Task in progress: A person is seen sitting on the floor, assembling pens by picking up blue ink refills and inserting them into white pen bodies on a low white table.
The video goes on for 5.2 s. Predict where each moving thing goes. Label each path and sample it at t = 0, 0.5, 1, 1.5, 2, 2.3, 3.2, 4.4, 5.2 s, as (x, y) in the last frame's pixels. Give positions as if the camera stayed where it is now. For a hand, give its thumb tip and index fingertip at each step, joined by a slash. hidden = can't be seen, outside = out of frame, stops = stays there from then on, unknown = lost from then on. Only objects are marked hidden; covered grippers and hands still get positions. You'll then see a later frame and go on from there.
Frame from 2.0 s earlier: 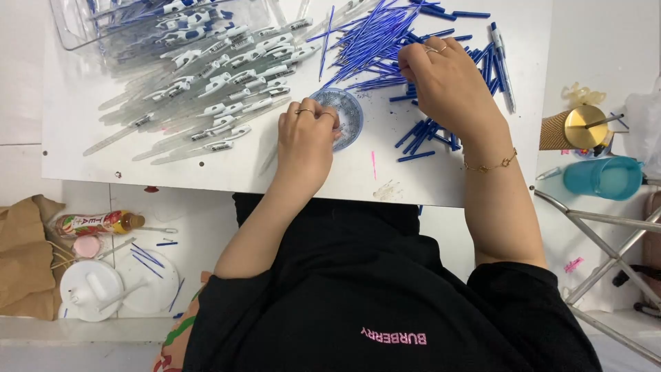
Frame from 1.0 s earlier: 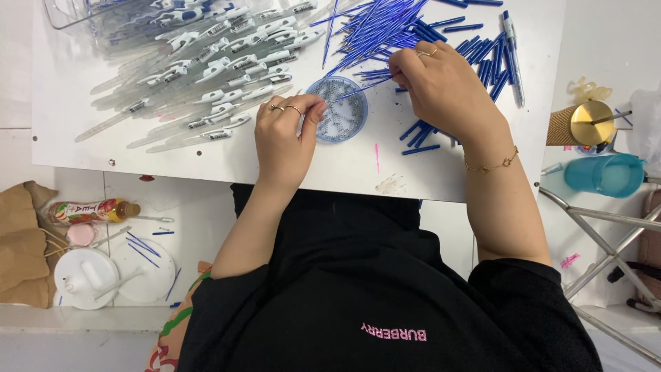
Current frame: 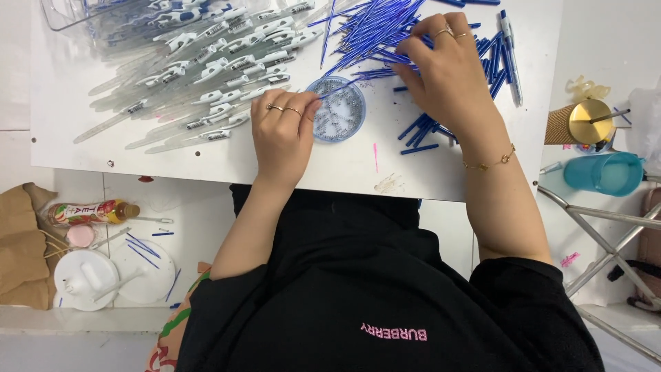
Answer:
thin blue ink refill: (339, 89) (346, 91) (345, 88) (351, 88) (352, 88) (351, 97) (396, 55) (413, 34) (362, 70)
dark blue pen plunger tube: hidden (422, 52) (406, 63) (407, 50) (405, 57) (387, 80) (437, 40) (455, 26) (413, 50)
clear pen body with white clip: (193, 139) (193, 139) (193, 139) (193, 139) (193, 139) (193, 139) (189, 143) (195, 168) (271, 107)
left hand: (317, 103)/(316, 96) (322, 103)/(322, 96) (325, 103)/(323, 98) (328, 107)/(326, 101) (327, 107)/(325, 101) (330, 107)/(329, 102) (216, 153)/(214, 134) (209, 170)/(214, 160) (277, 109)/(274, 102)
right hand: (397, 59)/(401, 53) (427, 58)/(434, 49) (395, 66)/(392, 57) (395, 62)/(393, 58) (391, 64)/(389, 61) (375, 90)/(376, 83) (435, 39)/(425, 41) (456, 25)/(447, 26) (399, 57)/(397, 53)

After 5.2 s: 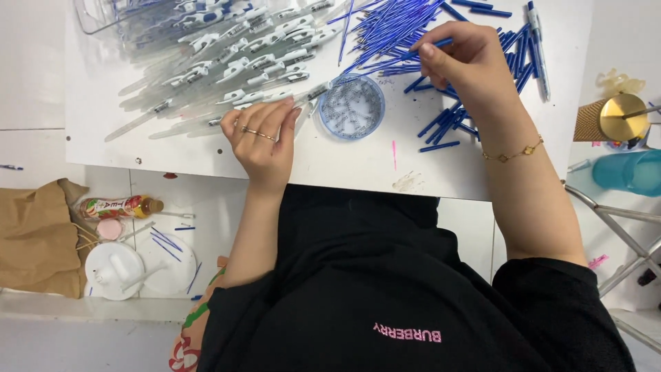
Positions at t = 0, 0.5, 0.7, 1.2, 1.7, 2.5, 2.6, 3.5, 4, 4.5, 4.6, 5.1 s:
thin blue ink refill: (380, 66) (376, 74) (376, 69) (380, 67) (385, 64) (361, 90) hidden hidden hidden hidden hidden hidden
dark blue pen plunger tube: (434, 45) (432, 48) (434, 45) (438, 43) (439, 44) (401, 74) (413, 67) hidden hidden hidden hidden hidden
clear pen body with white clip: (289, 105) (294, 106) (292, 104) (297, 105) (297, 107) (337, 99) (368, 77) hidden hidden hidden hidden hidden
left hand: (295, 106)/(292, 100) (296, 109)/(297, 107) (293, 109)/(292, 105) (296, 109)/(296, 105) (298, 110)/(295, 107) (335, 100)/(334, 96) (364, 84)/(364, 81) outside (296, 125)/(298, 118) (353, 101)/(349, 95) (353, 102)/(352, 93) (353, 111)/(349, 100)
right hand: (419, 52)/(417, 49) (417, 54)/(414, 51) (420, 53)/(417, 48) (423, 49)/(419, 47) (428, 51)/(423, 47) (411, 70)/(391, 56) (423, 60)/(391, 29) (467, 22)/(470, 23) (434, 68)/(445, 49) (442, 36)/(442, 39) (446, 32)/(446, 31) (441, 34)/(442, 33)

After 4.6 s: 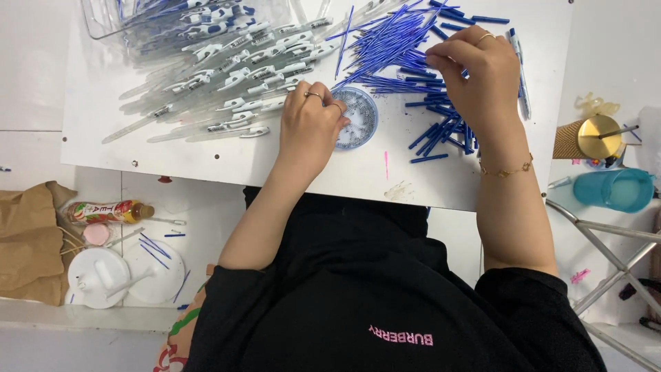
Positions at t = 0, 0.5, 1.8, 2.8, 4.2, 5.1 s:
thin blue ink refill: (405, 58) (402, 59) (371, 101) (373, 100) (380, 98) (375, 101)
left hand: (344, 116)/(343, 108) (344, 125)/(340, 114) (330, 122)/(331, 118) (344, 106)/(339, 101) (351, 118)/(334, 117) (353, 121)/(337, 117)
right hand: (430, 54)/(430, 53) (425, 55)/(426, 55) (408, 89)/(404, 86) (416, 86)/(410, 84) (420, 79)/(420, 82) (414, 83)/(412, 86)

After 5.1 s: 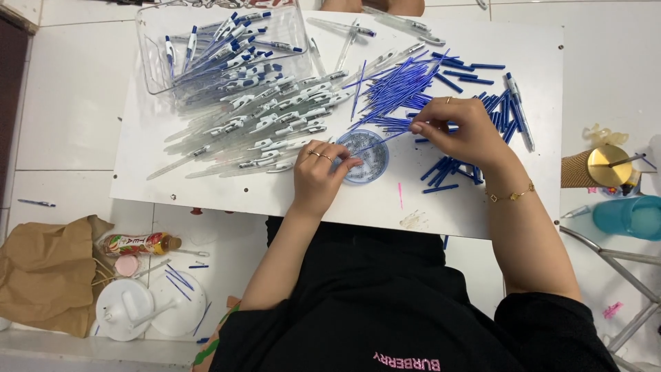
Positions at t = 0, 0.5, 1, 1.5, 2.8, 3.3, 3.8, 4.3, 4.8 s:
thin blue ink refill: (381, 142) (381, 142) (384, 137) (383, 139) (376, 145) (363, 137) (366, 139) stops
dark blue pen plunger tube: hidden hidden hidden hidden hidden hidden (438, 121) (426, 134) (420, 128)
left hand: (363, 159)/(348, 156) (362, 158)/(347, 154) (363, 159)/(348, 156) (362, 159)/(348, 156) (359, 154)/(351, 153) (350, 148)/(347, 148) stops
right hand: (415, 125)/(413, 127) (417, 124)/(415, 126) (417, 122)/(418, 125) (416, 125)/(415, 126) (416, 128)/(417, 125) (437, 133)/(432, 121) (433, 124)/(428, 118) (420, 115)/(410, 116) (419, 119)/(415, 103)

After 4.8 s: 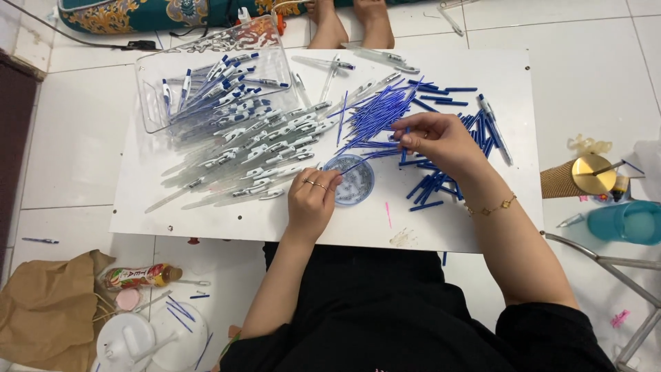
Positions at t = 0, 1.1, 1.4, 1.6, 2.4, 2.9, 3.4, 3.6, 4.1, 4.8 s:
thin blue ink refill: (356, 164) (360, 164) (359, 165) (358, 163) (361, 167) (363, 166) (364, 167) (363, 170) (358, 171) (369, 153)
dark blue pen plunger tube: (405, 148) (398, 143) (396, 143) (395, 143) (401, 146) (399, 152) (392, 148) (387, 159) (381, 162) (402, 142)
left hand: (343, 174)/(340, 173) (345, 175)/(341, 174) (344, 175)/(341, 174) (343, 174)/(340, 174) (345, 176)/(339, 177) (346, 171)/(340, 174) (347, 173)/(342, 175) (349, 175)/(345, 176) (346, 174)/(342, 173) (213, 168)/(204, 151)
right hand: (403, 139)/(398, 125) (395, 144)/(391, 131) (394, 145)/(391, 135) (394, 147)/(391, 136) (395, 154)/(397, 145) (390, 159)/(391, 149) (390, 158)/(389, 142) (383, 167)/(374, 156) (375, 171)/(367, 162) (389, 148)/(385, 140)

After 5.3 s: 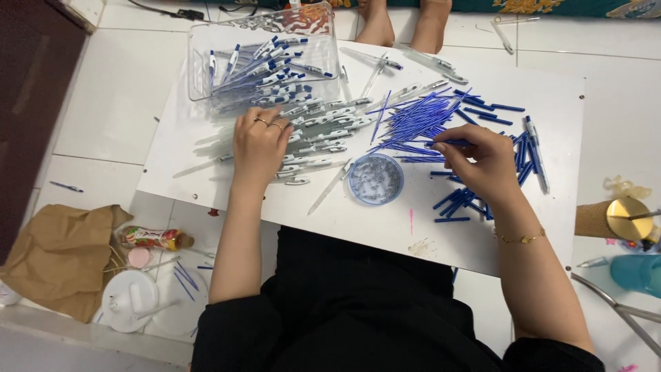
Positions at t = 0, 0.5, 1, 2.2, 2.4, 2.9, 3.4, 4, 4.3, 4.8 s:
dark blue pen plunger tube: (449, 143) (452, 145) (449, 150) (416, 161) hidden hidden hidden hidden hidden hidden
clear pen body with white clip: (274, 120) (314, 143) (339, 155) (381, 159) (392, 162) (385, 156) (267, 51) hidden hidden hidden
left hand: (293, 127)/(288, 123) (326, 144)/(327, 136) (367, 156)/(361, 146) (409, 161)/(409, 160) (415, 159)/(417, 160) (403, 143)/(406, 150) (269, 61)/(272, 56) (280, 182)/(285, 174) (328, 198)/(333, 187) (367, 188)/(369, 181)
right hand: (439, 147)/(437, 137) (439, 150)/(437, 141) (433, 154)/(432, 147) (414, 168)/(411, 157) (421, 171)/(414, 133) (435, 174)/(420, 123) (449, 142)/(466, 118) (439, 161)/(442, 150) (437, 151)/(439, 148) (439, 145)/(438, 143)

